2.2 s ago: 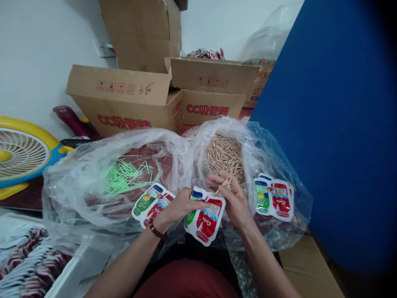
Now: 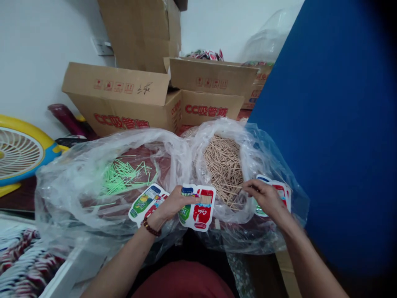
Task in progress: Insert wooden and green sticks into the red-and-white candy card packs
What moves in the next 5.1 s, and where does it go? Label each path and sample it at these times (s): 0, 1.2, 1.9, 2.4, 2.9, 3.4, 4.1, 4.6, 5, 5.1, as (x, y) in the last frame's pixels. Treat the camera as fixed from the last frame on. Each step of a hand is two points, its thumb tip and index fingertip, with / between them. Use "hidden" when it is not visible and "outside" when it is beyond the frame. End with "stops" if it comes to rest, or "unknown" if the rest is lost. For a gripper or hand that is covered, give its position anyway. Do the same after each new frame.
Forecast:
red-and-green cola candy pack: (197, 208) (200, 211) (236, 198) (269, 200) (259, 201) hidden hidden hidden hidden hidden
red-and-green cola candy pack: (149, 205) (149, 205) (149, 205) (149, 205) (149, 205) (149, 205) (149, 205) (141, 207) (134, 203) (133, 203)
single wooden stick: (238, 187) (215, 189) hidden hidden hidden hidden hidden hidden hidden hidden
bunch of green sticks: hidden hidden hidden hidden hidden hidden (121, 177) (121, 172) (137, 170) (138, 169)
left hand: (202, 201)/(200, 199) (207, 205)/(204, 207) (221, 196)/(220, 194) (174, 194)/(176, 195) (129, 192)/(128, 192) (139, 199)/(136, 197) (135, 199)/(137, 189) (130, 199)/(132, 197) (126, 197)/(128, 194) (126, 197)/(125, 195)
right hand: (244, 188)/(242, 190) (213, 187)/(215, 189) (246, 191)/(249, 182) (275, 188)/(278, 181) (214, 183)/(209, 178) (127, 180)/(126, 185) (115, 190)/(118, 189) (123, 177)/(122, 179) (135, 172)/(136, 173) (136, 172)/(136, 174)

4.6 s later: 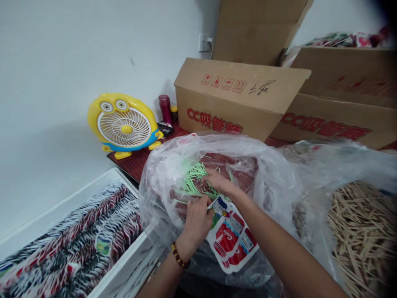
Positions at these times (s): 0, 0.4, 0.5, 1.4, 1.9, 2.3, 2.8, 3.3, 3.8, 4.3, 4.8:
red-and-green cola candy pack: (225, 229) (221, 223) (220, 222) (220, 225) (225, 227) (223, 226) (233, 228) (233, 216) (229, 206) (227, 199) (239, 206)
bunch of green sticks: (202, 172) (221, 178) (222, 178) (229, 179) (235, 185) (230, 186) (253, 183) (239, 184) (221, 186) (217, 187) (231, 193)
left hand: (210, 210)/(213, 209) (210, 208)/(212, 205) (211, 208)/(209, 205) (216, 206)/(212, 208) (220, 205)/(217, 207) (220, 202)/(217, 208) (224, 203)/(218, 213) (224, 194)/(223, 197) (216, 187)/(217, 188) (217, 187)/(218, 184) (235, 200)/(232, 194)
right hand: (203, 179)/(202, 180) (219, 180)/(217, 181) (220, 181)/(217, 181) (226, 178)/(225, 178) (230, 186)/(229, 184) (225, 193)/(226, 193) (253, 179)/(249, 177) (240, 177)/(230, 176) (227, 171)/(216, 172) (231, 180)/(233, 189) (245, 187)/(249, 195)

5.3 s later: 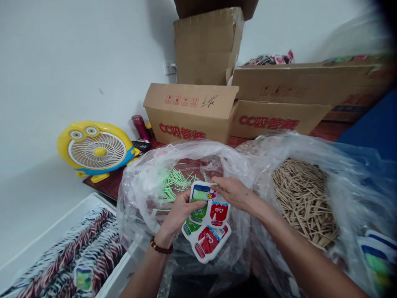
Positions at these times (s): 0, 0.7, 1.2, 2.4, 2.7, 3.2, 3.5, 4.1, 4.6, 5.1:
red-and-green cola candy pack: (209, 204) (217, 218) (259, 249) (250, 247) (251, 251) (255, 254) (256, 254) (255, 255) (257, 254) (281, 271)
bunch of wooden sticks: hidden hidden hidden hidden (308, 208) (314, 222) (313, 222) (317, 228) (313, 231) (350, 237)
left hand: (207, 203)/(205, 197) (222, 211)/(217, 206) (266, 238)/(263, 243) (257, 234)/(250, 239) (257, 236)/(251, 242) (262, 239)/(257, 244) (263, 239)/(258, 244) (262, 240)/(257, 243) (263, 241)/(258, 245) (288, 257)/(283, 259)
right hand: (211, 187)/(213, 193) (225, 202)/(225, 205) (270, 226)/(272, 237) (314, 201)/(304, 201) (301, 207)/(302, 215) (310, 224)/(302, 222) (313, 224)/(304, 217) (313, 230)/(305, 224) (313, 232)/(308, 230) (353, 231)/(351, 228)

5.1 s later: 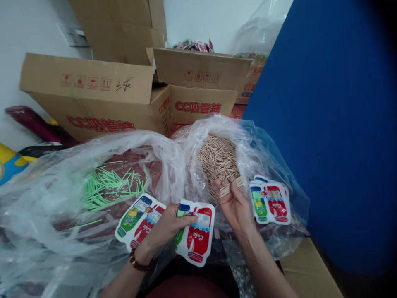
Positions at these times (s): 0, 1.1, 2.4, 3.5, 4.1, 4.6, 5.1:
red-and-green cola candy pack: (194, 232) (188, 219) (188, 213) (185, 218) (185, 222) (189, 225) (190, 228)
bunch of wooden sticks: (230, 187) (196, 206) (198, 200) (193, 205) (193, 208) (199, 216) (200, 218)
single wooden stick: hidden hidden hidden hidden (218, 186) (218, 189) (208, 194)
left hand: (198, 219)/(197, 222) (193, 206)/(195, 206) (192, 204)/(190, 201) (191, 214)/(191, 207) (190, 216)/(191, 208) (194, 222)/(193, 219) (197, 225)/(196, 222)
right hand: (231, 182)/(231, 180) (201, 199)/(193, 186) (195, 211)/(193, 202) (219, 198)/(216, 199) (221, 192)/(220, 194) (223, 184)/(223, 175) (211, 191)/(212, 182)

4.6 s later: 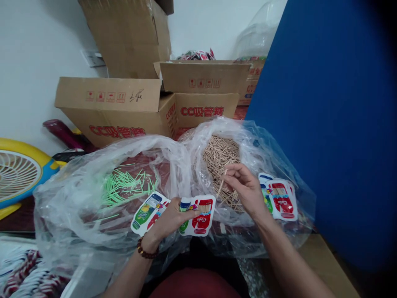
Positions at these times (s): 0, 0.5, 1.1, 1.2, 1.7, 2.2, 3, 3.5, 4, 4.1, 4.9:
red-and-green cola candy pack: (197, 215) (197, 217) (200, 217) (199, 218) (227, 205) (278, 202) hidden hidden hidden hidden hidden
red-and-green cola candy pack: (151, 214) (151, 214) (151, 214) (151, 214) (151, 214) (151, 214) (151, 214) (151, 214) (148, 220) (147, 219) (142, 213)
single wooden stick: (221, 183) (212, 187) (214, 199) hidden hidden hidden hidden hidden hidden hidden hidden
bunch of green sticks: hidden hidden hidden hidden hidden hidden hidden (114, 184) (122, 174) (126, 172) (144, 176)
left hand: (201, 212)/(200, 211) (203, 214)/(203, 213) (205, 213)/(203, 209) (206, 212)/(204, 210) (223, 205)/(221, 200) (166, 201)/(168, 199) (146, 209)/(142, 204) (142, 208)/(142, 204) (144, 205)/(142, 204) (144, 205)/(142, 205) (132, 201)/(138, 199)
right hand: (226, 178)/(225, 170) (215, 183)/(216, 176) (212, 193)/(211, 196) (213, 195)/(210, 201) (240, 193)/(239, 180) (276, 185)/(279, 178) (123, 178)/(126, 180) (115, 185)/(118, 182) (122, 179)/(124, 182) (127, 177)/(128, 180) (142, 178)/(141, 182)

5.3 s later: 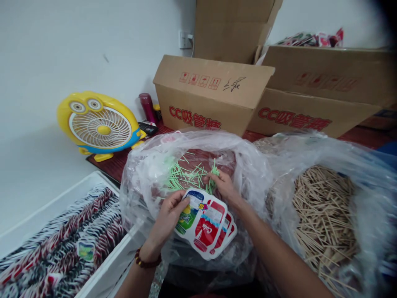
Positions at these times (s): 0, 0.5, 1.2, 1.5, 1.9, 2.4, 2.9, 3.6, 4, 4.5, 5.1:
red-and-green cola candy pack: (202, 219) (203, 226) (211, 229) (214, 234) (227, 235) (229, 239) (230, 238) (229, 238) (231, 236) (225, 224) (231, 212)
bunch of green sticks: (214, 174) (221, 178) (215, 193) (216, 194) (248, 194) (251, 199) (244, 201) (240, 195) (233, 195) (218, 204) (225, 202)
left hand: (191, 198)/(194, 197) (197, 204)/(196, 208) (209, 206)/(205, 213) (212, 209)/(207, 218) (216, 215)/(205, 227) (220, 216)/(209, 228) (222, 214)/(216, 223) (220, 212)/(218, 219) (221, 209)/(220, 211) (216, 199)/(216, 203) (229, 208)/(223, 203)
right hand: (211, 173)/(205, 176) (217, 178)/(214, 179) (215, 200)/(217, 204) (215, 202)/(217, 206) (251, 187)/(248, 185) (252, 194)/(251, 192) (240, 198)/(237, 196) (241, 189)/(237, 189) (236, 194)/(231, 183) (231, 215)/(220, 187) (243, 208)/(234, 197)

